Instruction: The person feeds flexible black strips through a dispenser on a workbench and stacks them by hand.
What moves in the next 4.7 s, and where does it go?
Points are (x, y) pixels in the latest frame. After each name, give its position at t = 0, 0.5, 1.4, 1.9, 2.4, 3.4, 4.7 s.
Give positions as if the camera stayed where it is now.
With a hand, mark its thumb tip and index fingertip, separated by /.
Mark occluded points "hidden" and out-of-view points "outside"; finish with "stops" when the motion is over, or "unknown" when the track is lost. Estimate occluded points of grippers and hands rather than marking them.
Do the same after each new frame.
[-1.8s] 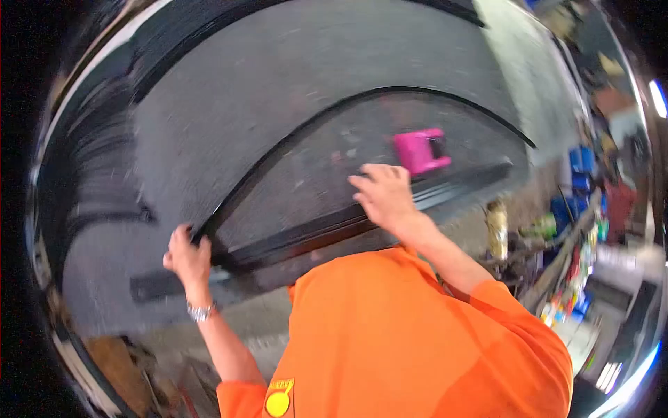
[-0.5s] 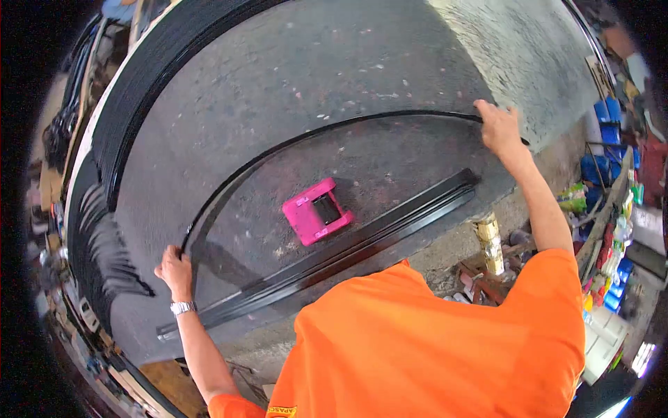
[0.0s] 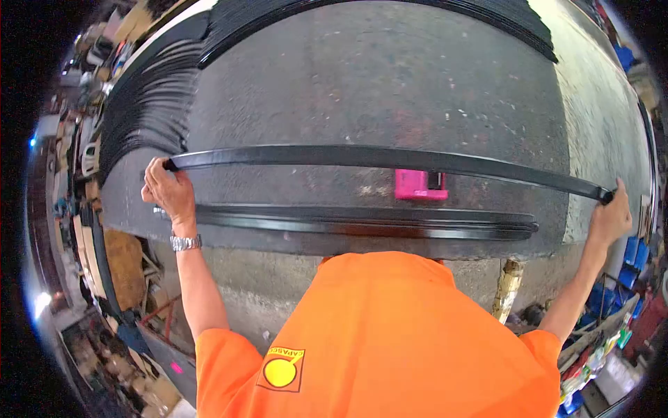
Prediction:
long flexible black strip: (376, 157) (376, 172) (449, 182) (440, 175) (429, 73) (406, 11) (347, 7)
left hand: (173, 166)/(164, 157) (182, 188)/(173, 181) (173, 192)/(163, 186) (164, 179)/(159, 170) (226, 94)/(224, 86) (255, 40)/(254, 33) (297, 71)/(284, 63)
right hand: (610, 197)/(619, 177) (625, 209)/(634, 185) (627, 225)/(639, 207) (617, 222)/(629, 201) (586, 144)/(585, 118) (535, 53)/(533, 35) (510, 94)/(517, 86)

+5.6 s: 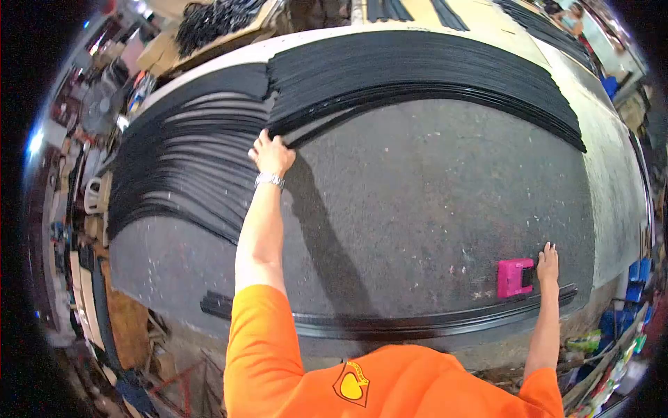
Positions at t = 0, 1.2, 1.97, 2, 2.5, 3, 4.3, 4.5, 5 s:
long flexible black strip: hidden hidden (510, 304) (510, 304) (515, 307) (547, 269) (623, 252) (621, 263) (614, 289)
left hand: (287, 151)/(279, 140) (470, 332)/(477, 312) (481, 326)/(485, 310) (481, 326)/(486, 309) (479, 327)/(480, 321) (330, 325)/(313, 310) (608, 365)/(623, 354) unknown
right hand: (541, 254)/(548, 242) (538, 271)/(547, 257) (556, 304)/(563, 293) (553, 305)/(559, 294) (556, 302)/(558, 299) (587, 286)/(591, 285) (556, 276)/(553, 271) (551, 278)/(549, 273) (583, 282)/(584, 277)

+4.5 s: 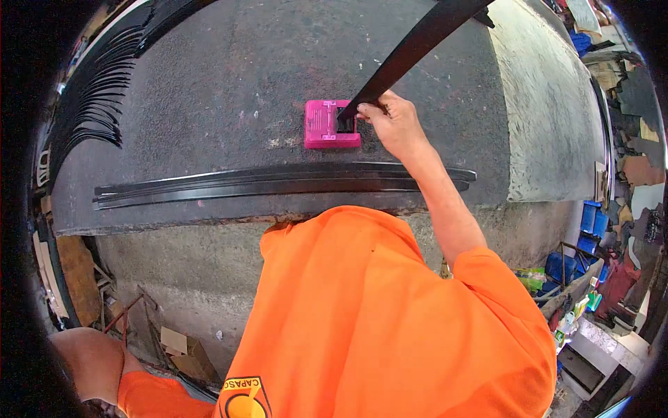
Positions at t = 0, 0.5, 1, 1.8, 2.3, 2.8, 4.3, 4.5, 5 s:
long flexible black strip: (451, 16) outside (242, 174) (232, 132) (265, 125) (337, 119) (496, 203) (505, 195) (505, 169)
right hand: (363, 107)/(361, 102) (463, 142)/(466, 136) (419, 184)/(417, 173) (273, 132)/(272, 128) (319, 127)/(317, 124) (444, 141)/(444, 139) (582, 288)/(586, 287) (587, 311)/(590, 313) (585, 314)/(585, 319)

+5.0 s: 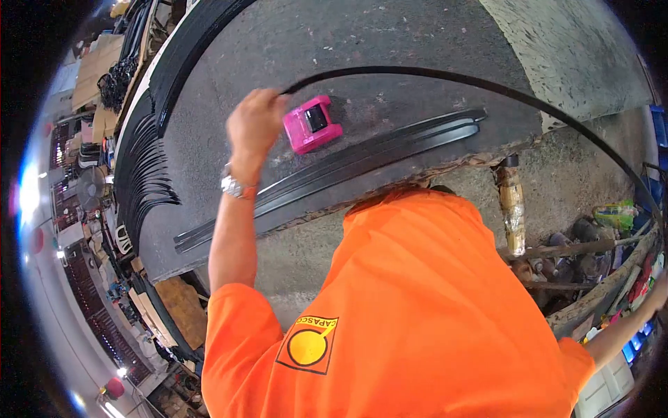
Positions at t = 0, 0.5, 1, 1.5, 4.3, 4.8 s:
long flexible black strip: (501, 90) (208, 139) (180, 183) (225, 167) hidden hidden
left hand: (285, 97)/(278, 96) (110, 297)/(110, 294) (145, 320)/(148, 323) (136, 299)/(138, 304) unknown

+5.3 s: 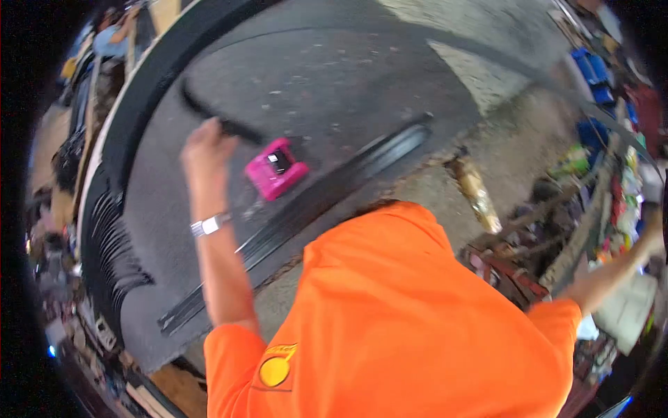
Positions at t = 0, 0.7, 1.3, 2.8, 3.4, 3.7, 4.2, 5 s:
long flexible black strip: (381, 28) (277, 105) (271, 110) stops
left hand: (213, 128)/(214, 122) (133, 267)/(138, 262) (218, 244)/(212, 235) unknown
right hand: (661, 198)/(665, 196) (438, 45)/(438, 42) (458, 130)/(457, 122) unknown

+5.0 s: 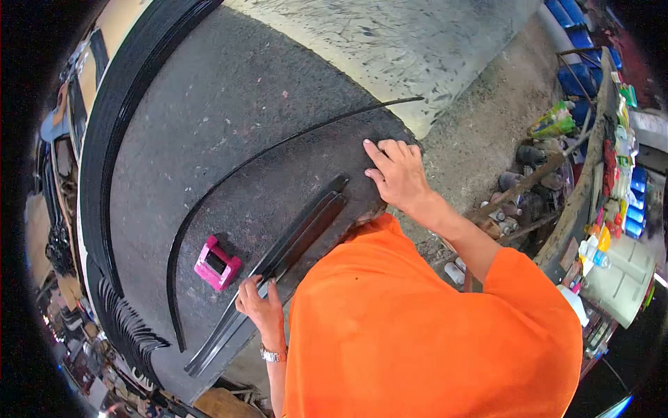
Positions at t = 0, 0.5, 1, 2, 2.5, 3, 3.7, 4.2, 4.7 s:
long flexible black strip: (236, 169) (236, 169) (242, 165) (258, 155) (243, 153) stops
left hand: (272, 284)/(259, 278) (280, 160)/(260, 133) (297, 141)/(296, 130) (334, 127)/(335, 113) (316, 122)/(316, 115) stops
right hand: (372, 173)/(368, 145) (372, 172)/(365, 143) (369, 173)/(368, 144) (372, 173)/(372, 143) (371, 150)/(374, 115) (364, 141)/(367, 103) (376, 135)/(381, 99) (386, 130)/(392, 97) (381, 152)/(380, 129)

